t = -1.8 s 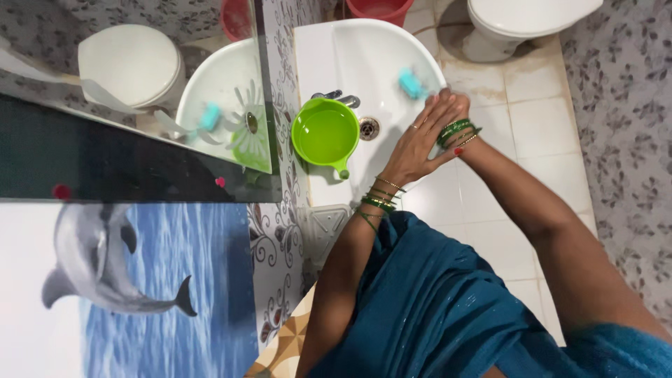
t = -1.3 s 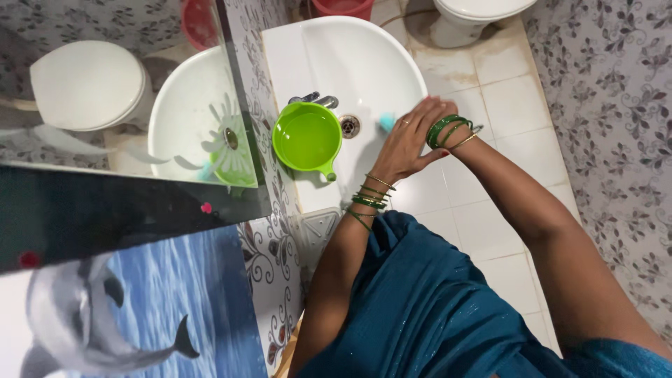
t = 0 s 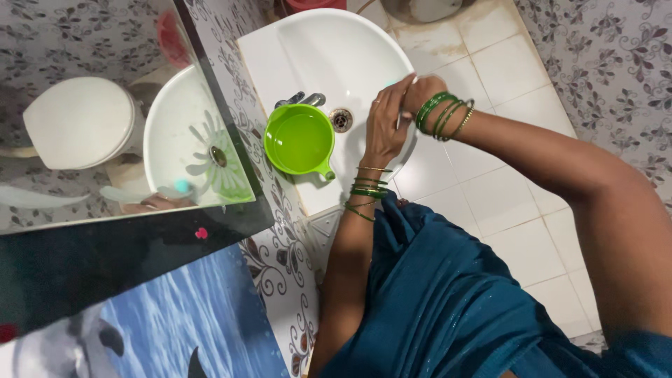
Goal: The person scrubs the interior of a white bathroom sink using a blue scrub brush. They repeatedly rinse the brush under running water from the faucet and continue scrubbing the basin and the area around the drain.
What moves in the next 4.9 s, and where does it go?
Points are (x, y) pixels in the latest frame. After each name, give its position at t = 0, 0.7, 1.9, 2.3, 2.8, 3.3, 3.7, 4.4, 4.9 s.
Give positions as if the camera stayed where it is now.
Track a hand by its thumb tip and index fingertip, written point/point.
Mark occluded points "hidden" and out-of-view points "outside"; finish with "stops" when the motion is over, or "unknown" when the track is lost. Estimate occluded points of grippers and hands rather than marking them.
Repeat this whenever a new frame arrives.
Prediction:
blue scrub brush: (392, 83) (361, 140) (322, 62) (331, 106) (353, 135) (374, 163) (373, 162) (356, 108) (349, 106)
left hand: (412, 105)/(411, 76) (410, 111)/(411, 105) (407, 94)/(394, 91) (399, 86)/(388, 99) (420, 93)/(407, 113) (469, 147)/(452, 152) (469, 148)/(440, 150) (438, 100)/(423, 105) (424, 87)/(415, 95)
right hand: (412, 117)/(419, 102) (395, 137)/(398, 131) (351, 104)/(349, 92) (352, 120)/(351, 114) (375, 134)/(367, 120) (403, 165)/(399, 158) (398, 148)/(386, 142) (372, 105)/(371, 102) (356, 101)/(357, 99)

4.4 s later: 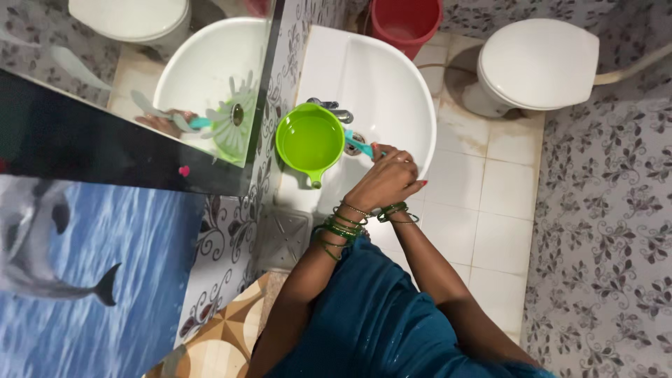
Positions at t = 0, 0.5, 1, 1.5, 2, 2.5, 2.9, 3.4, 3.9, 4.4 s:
blue scrub brush: (360, 145) (356, 139) (351, 164) (352, 167) (345, 181) (336, 208) (320, 212) (315, 199) (324, 188) (340, 164)
left hand: (422, 185)/(410, 181) (419, 168)/(409, 169) (410, 160)/(399, 164) (413, 181)/(402, 182) (407, 214)/(395, 206) (395, 239)/(385, 232) (383, 245)/(374, 243) (375, 227)/(367, 223) (381, 208)/(369, 202) (394, 183)/(384, 182)
right hand: (373, 152)/(374, 149) (364, 139)/(366, 138) (363, 152)/(363, 139) (366, 165)/(363, 157) (368, 190)/(362, 178) (345, 196)/(348, 193) (330, 209)/(332, 207) (324, 205)/(325, 198) (327, 186)/(328, 179) (350, 189)/(351, 174)

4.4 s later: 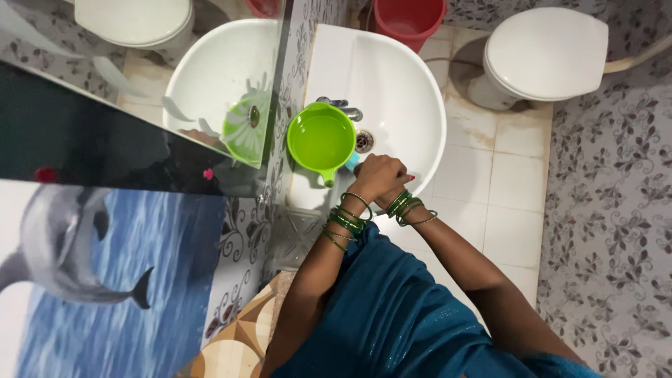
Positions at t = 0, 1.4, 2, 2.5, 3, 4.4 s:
blue scrub brush: (353, 162) (359, 146) (360, 157) (358, 158) (354, 146) (356, 145)
left hand: (412, 178)/(401, 178) (419, 179)/(405, 170) (423, 174)/(403, 179) (418, 160)/(409, 168) (411, 169)/(398, 170) (409, 168)/(406, 166)
right hand: (364, 187)/(364, 171) (371, 169)/(367, 154) (371, 176)/(373, 158) (378, 165)/(380, 149) (369, 162)/(370, 146) (367, 157)/(365, 146)

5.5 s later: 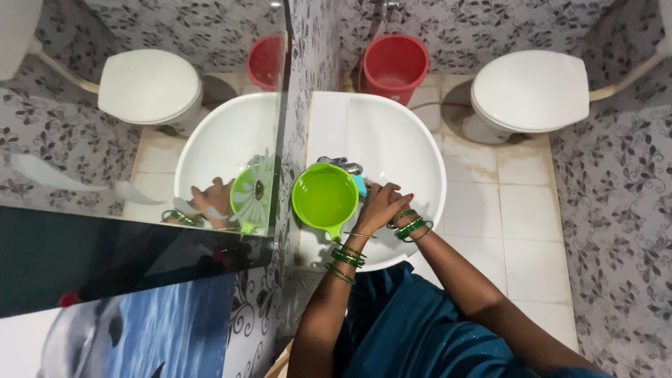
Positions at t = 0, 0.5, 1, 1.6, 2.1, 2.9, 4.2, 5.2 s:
blue scrub brush: (361, 187) (364, 190) (358, 175) (360, 163) (375, 192) (366, 162) (365, 162) (370, 192)
left hand: (409, 199)/(398, 190) (407, 200)/(399, 194) (405, 209)/(396, 209) (403, 205)/(395, 197) (423, 210)/(411, 199) (408, 203)/(405, 189) (404, 196)/(398, 180) (421, 218)/(414, 210)
right hand: (377, 209)/(376, 199) (379, 211)/(380, 206) (372, 214)/(373, 198) (367, 213)/(367, 198) (391, 223)/(391, 218) (377, 209)/(380, 199) (378, 203)/(381, 194) (389, 225)/(389, 221)

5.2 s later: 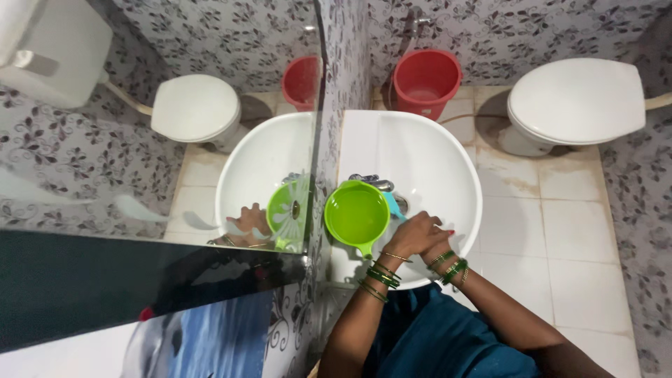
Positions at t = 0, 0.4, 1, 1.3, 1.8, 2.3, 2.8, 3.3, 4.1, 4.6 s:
blue scrub brush: (394, 206) (388, 181) (396, 204) (403, 206) (413, 201) (401, 197) (395, 181) (386, 169) (414, 191) (396, 173)
left hand: (448, 234)/(439, 224) (436, 213)/(425, 204) (439, 212)/(430, 216) (446, 216)/(437, 219) (457, 221)/(449, 213) (449, 224)/(453, 216) (436, 218)/(440, 204) (424, 211)/(427, 194) (456, 227)/(455, 220) (441, 215)/(438, 209)
right hand: (414, 239)/(414, 236) (402, 225)/(401, 222) (410, 224)/(415, 223) (418, 229)/(424, 229) (428, 228)/(432, 221) (416, 230)/(418, 220) (412, 221)/(416, 210) (422, 240)/(423, 238) (428, 228)/(428, 224) (412, 220)/(410, 218)

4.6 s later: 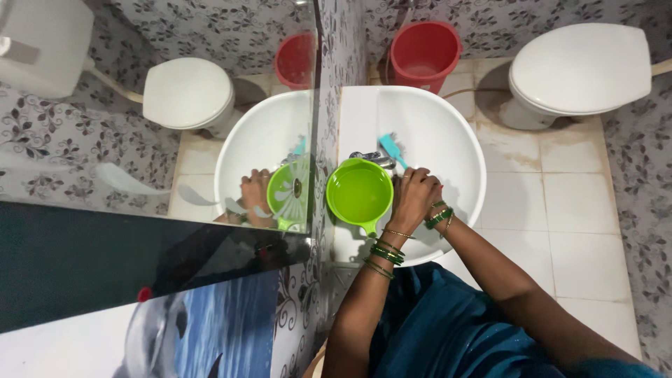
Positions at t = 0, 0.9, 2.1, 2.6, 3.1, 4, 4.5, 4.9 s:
blue scrub brush: (393, 149) (390, 180) (382, 180) (381, 156) (397, 174) (392, 188) (394, 193) (392, 199)
left hand: (438, 189)/(435, 184) (447, 202)/(442, 200) (449, 196)/(435, 195) (431, 188)/(428, 180) (441, 186)/(439, 184) (449, 200)/(436, 202) (450, 211)/(435, 213) (446, 210)/(436, 211)
right hand: (410, 197)/(408, 195) (413, 211)/(416, 206) (407, 212)/(405, 202) (406, 206)/(405, 203) (418, 201)/(419, 197) (415, 217)/(418, 210) (410, 220)/(414, 211) (407, 224)/(411, 218)

